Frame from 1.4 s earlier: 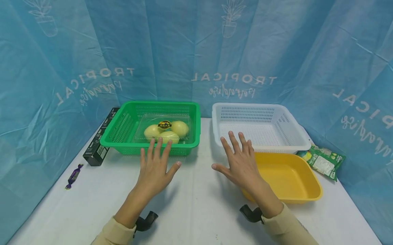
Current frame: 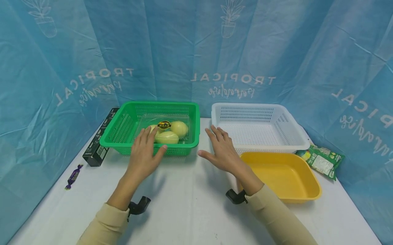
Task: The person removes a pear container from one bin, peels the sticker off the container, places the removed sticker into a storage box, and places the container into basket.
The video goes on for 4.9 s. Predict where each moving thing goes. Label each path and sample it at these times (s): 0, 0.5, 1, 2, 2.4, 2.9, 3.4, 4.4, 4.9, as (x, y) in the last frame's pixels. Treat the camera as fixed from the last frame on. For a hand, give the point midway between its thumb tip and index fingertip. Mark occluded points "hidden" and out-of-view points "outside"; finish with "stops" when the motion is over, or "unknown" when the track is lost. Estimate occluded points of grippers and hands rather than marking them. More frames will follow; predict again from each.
left hand: (158, 136) (153, 132) (148, 128) (142, 122) stops

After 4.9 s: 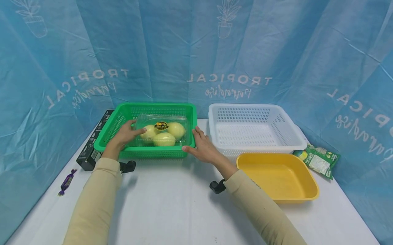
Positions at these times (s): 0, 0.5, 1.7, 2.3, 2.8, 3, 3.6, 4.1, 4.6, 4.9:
clear plastic container of pears: (160, 130) (160, 129) (161, 127) (161, 126) (161, 125) (160, 123) (157, 120) (154, 125) (153, 139) (153, 151)
black and yellow sticker: (161, 125) (162, 124) (165, 122) (165, 122) (165, 118) (164, 116) (159, 111) (156, 115) (154, 129) (153, 141)
left hand: (138, 124) (138, 120) (140, 117) (138, 115) (137, 113) (135, 111) (125, 108) (117, 114) (112, 130) (110, 144)

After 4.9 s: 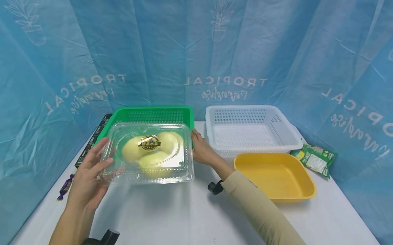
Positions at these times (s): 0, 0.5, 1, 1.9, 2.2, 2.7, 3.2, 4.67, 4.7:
clear plastic container of pears: (149, 153) (149, 175) (152, 191) (164, 193) (167, 192) (173, 193) (178, 194) (182, 194) (182, 195)
black and yellow sticker: (149, 143) (149, 166) (154, 181) (165, 183) (168, 182) (173, 183) (178, 184) (181, 185) (181, 185)
left hand: (108, 147) (104, 171) (110, 186) (128, 185) (132, 184) (139, 185) (145, 185) (152, 184) (152, 184)

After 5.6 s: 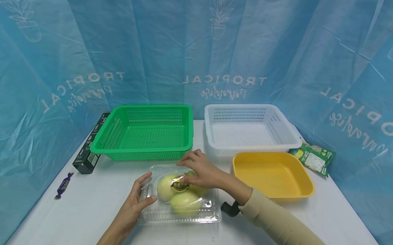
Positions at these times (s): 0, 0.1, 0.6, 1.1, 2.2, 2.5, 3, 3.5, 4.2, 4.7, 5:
black and yellow sticker: (179, 184) (179, 184) (179, 184) (179, 184) (179, 183) (179, 183) (180, 184) (184, 178) (216, 165) (242, 162) (253, 163)
right hand: (175, 173) (174, 175) (171, 181) (170, 183) (173, 185) (175, 186) (176, 184) (181, 178) (215, 165) (239, 163) (248, 164)

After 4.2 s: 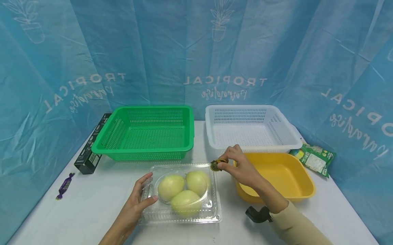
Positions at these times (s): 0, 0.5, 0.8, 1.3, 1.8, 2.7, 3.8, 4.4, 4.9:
black and yellow sticker: (217, 165) (243, 162) (253, 164) (261, 166) (263, 171) (262, 177) stops
right hand: (215, 166) (239, 163) (249, 165) (258, 166) (259, 171) (258, 177) (259, 167) (273, 153) (280, 142)

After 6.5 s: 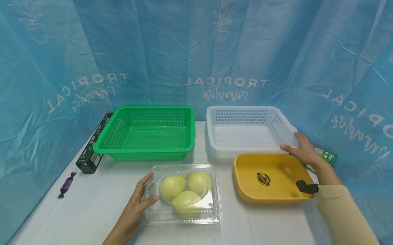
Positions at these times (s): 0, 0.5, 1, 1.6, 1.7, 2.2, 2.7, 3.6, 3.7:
clear plastic container of pears: (183, 193) (184, 193) (185, 194) (189, 178) (191, 171) (206, 149) (223, 133) (239, 125) (241, 125)

